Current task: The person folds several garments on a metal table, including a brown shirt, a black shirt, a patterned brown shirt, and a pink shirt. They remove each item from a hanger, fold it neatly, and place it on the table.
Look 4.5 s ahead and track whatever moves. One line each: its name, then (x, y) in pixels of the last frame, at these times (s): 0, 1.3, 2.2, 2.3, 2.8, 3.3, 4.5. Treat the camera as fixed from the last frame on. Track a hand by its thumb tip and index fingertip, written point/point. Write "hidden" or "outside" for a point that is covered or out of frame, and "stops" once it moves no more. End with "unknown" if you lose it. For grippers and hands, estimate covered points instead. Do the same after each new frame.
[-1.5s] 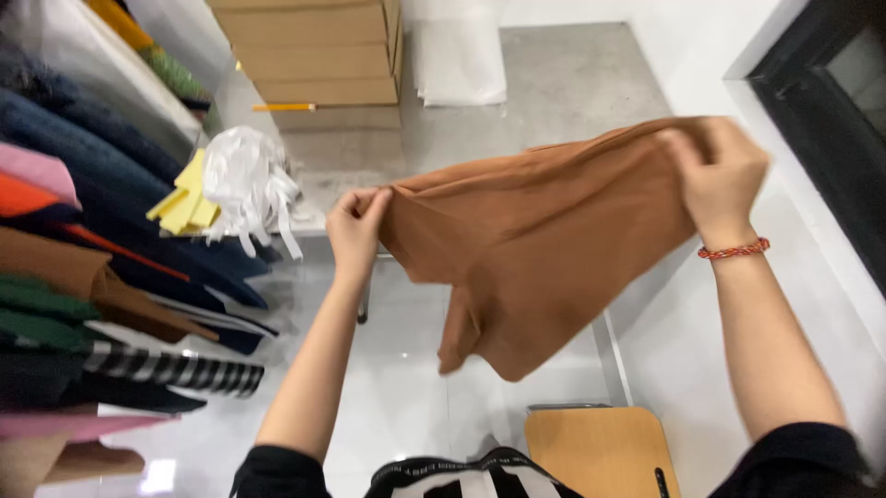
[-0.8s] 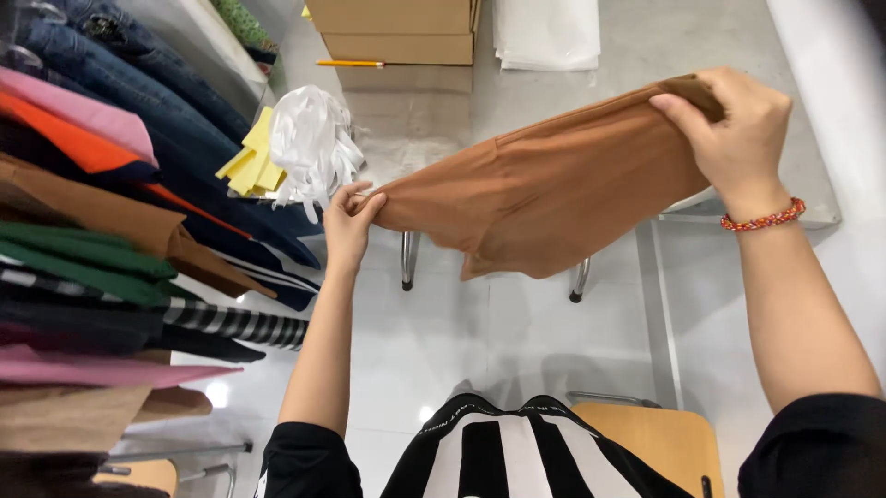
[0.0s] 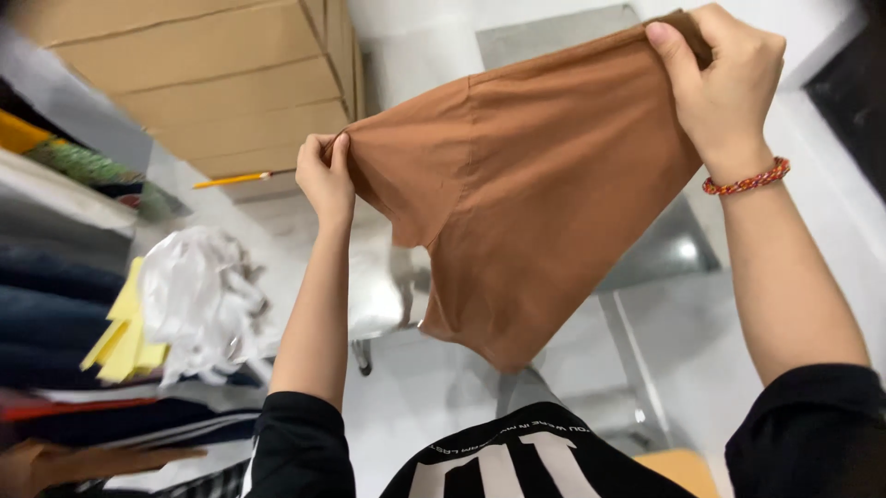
brown T-shirt: (526, 201) (529, 172) (539, 166) (543, 172) (541, 192) (547, 189) (538, 210)
left hand: (339, 137)/(341, 149) (446, 161)/(447, 156) (506, 186)/(462, 143) (496, 195)/(459, 172) (472, 205)/(472, 197) (499, 137)/(495, 132) (520, 144)/(509, 134)
right hand: (657, 22)/(671, 41) (500, 137)/(498, 123) (485, 122)/(486, 126) (494, 123)/(494, 124) (580, 192)/(594, 188) (614, 130)/(627, 133) (605, 138)/(613, 142)

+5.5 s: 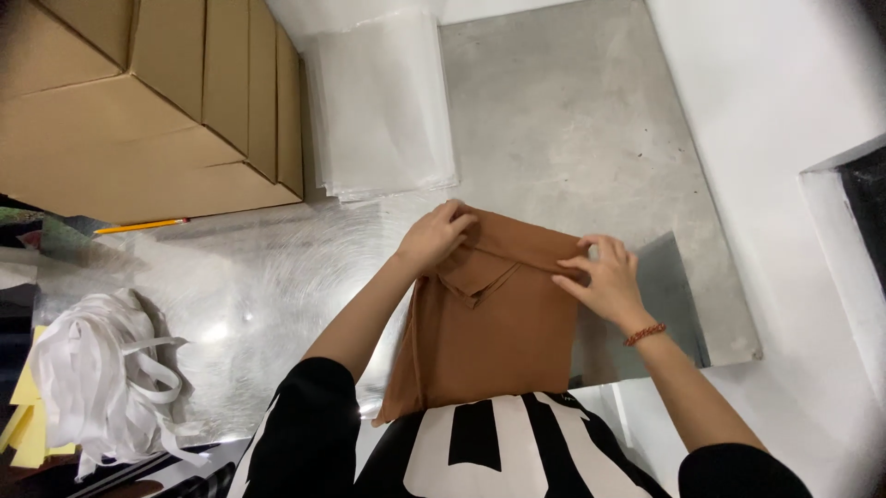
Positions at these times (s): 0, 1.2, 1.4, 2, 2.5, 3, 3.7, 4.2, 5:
brown T-shirt: (496, 304) (491, 327) (495, 320) (496, 322) (493, 305) (487, 320) (491, 296) stops
left hand: (461, 238)/(473, 220) (445, 279)/(459, 241) (440, 253)/(453, 231) (448, 303)/(444, 287) (436, 246)/(445, 218) (430, 285)/(436, 241) (436, 247)/(445, 234) (435, 260)/(456, 217) (443, 289)/(443, 270)
right hand: (560, 280)/(567, 267) (531, 306)/(541, 263) (543, 281)/(541, 251) (544, 286)/(547, 277) (542, 262)/(541, 228) (536, 282)/(540, 244) (541, 267)/(529, 235) (528, 275)/(537, 232) (507, 282)/(522, 262)

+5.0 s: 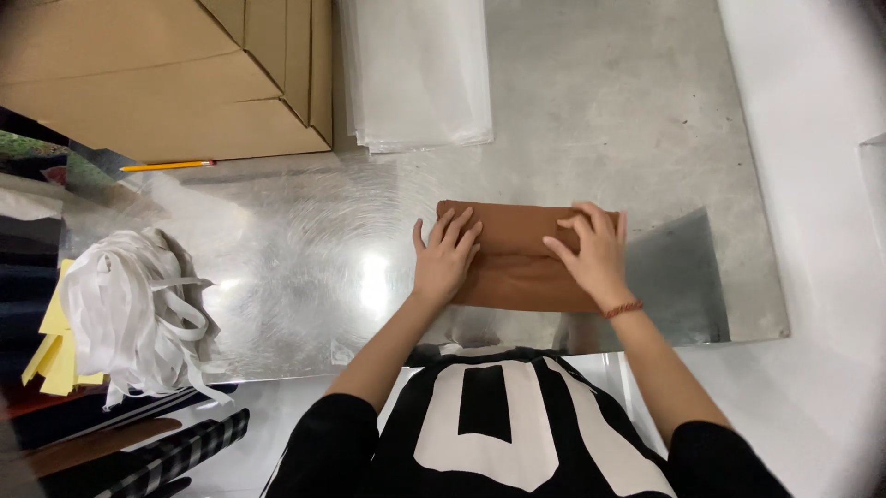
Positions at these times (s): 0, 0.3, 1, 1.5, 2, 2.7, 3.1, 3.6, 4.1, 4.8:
brown T-shirt: (523, 256) (518, 235) (506, 264) (526, 264) (741, 237) (763, 218) stops
brown T-shirt: (83, 440) (83, 440) (83, 440) (83, 440) (83, 440) (83, 440) (83, 440) (83, 440) (83, 440) outside
left hand: (476, 244)/(477, 224) (465, 217)/(486, 162) (452, 283)/(461, 269) (466, 283)/(487, 264) (532, 253)/(542, 227) (425, 260)/(419, 247) (263, 422)/(256, 408) outside outside outside
right hand: (543, 240)/(559, 220) (533, 235)/(542, 190) (529, 260)/(540, 225) (541, 291)/(538, 241) (738, 259)/(797, 221) (560, 243)/(564, 209) (390, 356)/(358, 351) outside outside outside

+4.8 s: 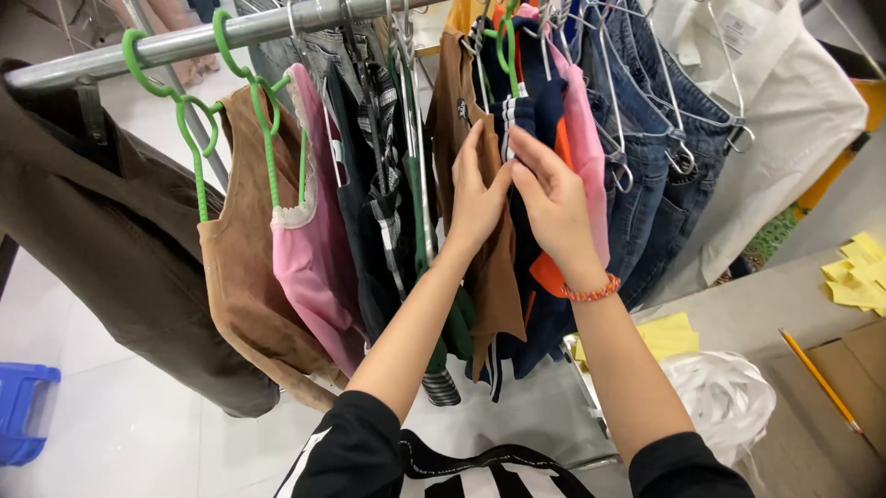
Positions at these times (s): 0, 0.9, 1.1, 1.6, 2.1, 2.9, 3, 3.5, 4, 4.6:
brown T-shirt: (485, 235) (463, 275) (464, 272) (465, 317) (486, 382) outside outside outside outside outside
silver wire hanger: (480, 69) (458, 153) (470, 149) (482, 144) hidden hidden hidden hidden hidden hidden
left hand: (513, 165)/(480, 122) (460, 253)/(454, 269) (455, 245)/(447, 264) (455, 233)/(452, 251) (498, 342)/(471, 351) outside outside outside unknown
right hand: (516, 166)/(514, 130) (452, 151)/(442, 156) (464, 142)/(452, 166) (566, 163)/(518, 184) (497, 355)/(506, 346) outside outside outside outside outside

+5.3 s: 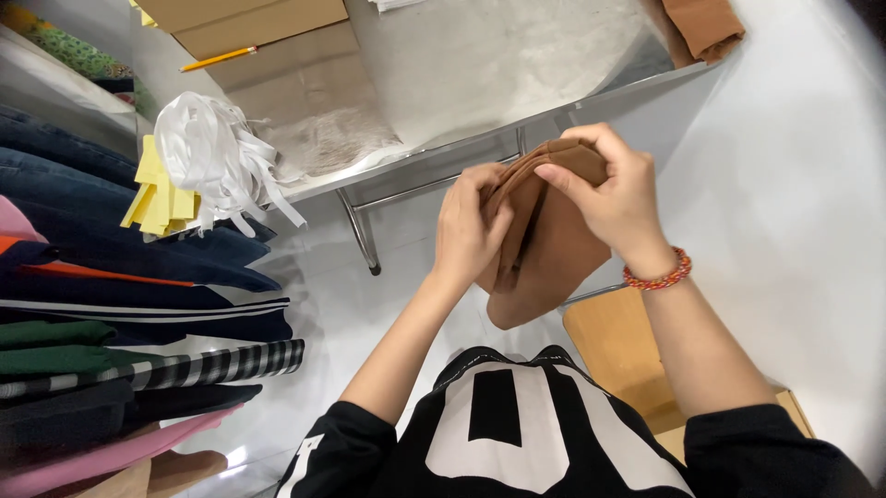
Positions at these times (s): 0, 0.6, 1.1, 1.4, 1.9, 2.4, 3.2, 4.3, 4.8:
brown T-shirt: (543, 232) (569, 244) (607, 236) (626, 227) (680, 236) (693, 264) (641, 218) (510, 149) (543, 6)
left hand: (504, 199)/(500, 182) (517, 258)/(519, 249) (482, 219)/(489, 215) (498, 230)/(491, 230) (534, 266)/(529, 258) (540, 254)/(541, 255) (510, 200)/(492, 205) (330, 105)/(338, 112) outside
right hand: (539, 165)/(558, 141) (576, 211)/(588, 185) (704, 184)/(716, 169) (723, 170)/(736, 162) (791, 183)/(811, 173) (818, 212)/(836, 205) (823, 206)/(830, 191) unknown

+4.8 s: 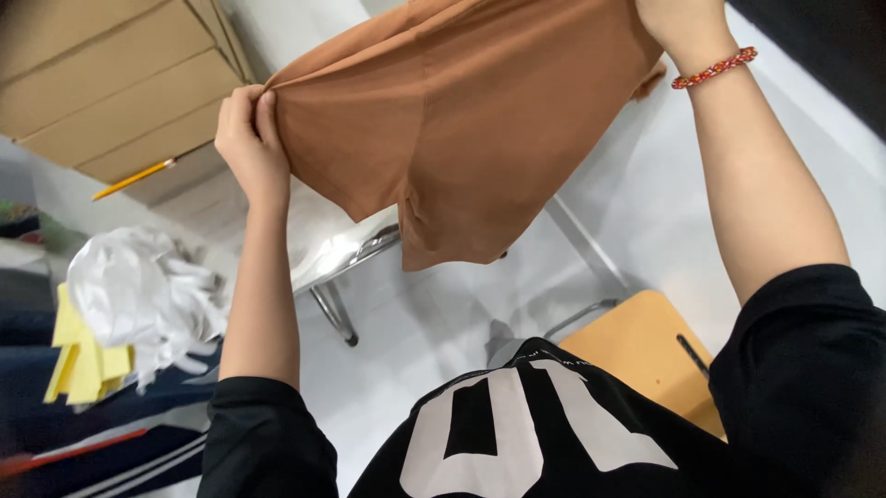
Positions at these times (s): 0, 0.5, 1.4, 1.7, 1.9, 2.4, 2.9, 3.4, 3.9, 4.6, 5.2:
brown T-shirt: (471, 118) (457, 61) (448, 87) (452, 81) (452, 81) (445, 58) (452, 76) (458, 91) (458, 85) (461, 90) (463, 95)
left hand: (259, 95)/(270, 104) (285, 34)/(286, 43) (332, 82)/(326, 92) (372, 105)/(359, 106) (366, 111)/(354, 99) (385, 73)/(352, 33) (419, 132)/(385, 115) (400, 143)/(405, 128) (396, 59)/(400, 57) (402, 44)/(397, 42) (401, 45)/(401, 38)

